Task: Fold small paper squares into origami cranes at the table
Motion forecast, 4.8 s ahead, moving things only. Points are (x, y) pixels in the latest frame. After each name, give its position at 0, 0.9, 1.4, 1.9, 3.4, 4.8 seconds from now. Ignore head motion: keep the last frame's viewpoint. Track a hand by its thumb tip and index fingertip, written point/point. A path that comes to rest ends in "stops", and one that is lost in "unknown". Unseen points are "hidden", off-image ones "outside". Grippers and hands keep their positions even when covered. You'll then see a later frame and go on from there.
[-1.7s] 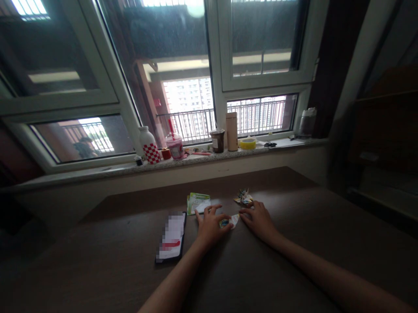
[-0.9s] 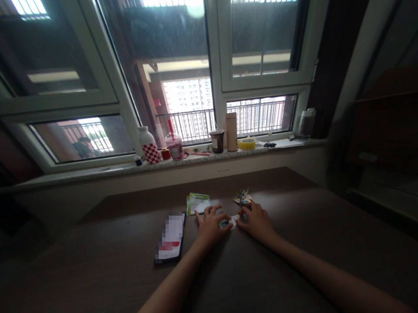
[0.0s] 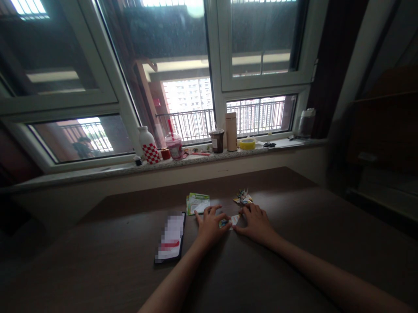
right hand: (235, 226)/(240, 214) (238, 218)/(235, 216) (241, 214)/(237, 211) (240, 216)/(238, 211) (240, 220)/(234, 218) (236, 224)/(230, 219)

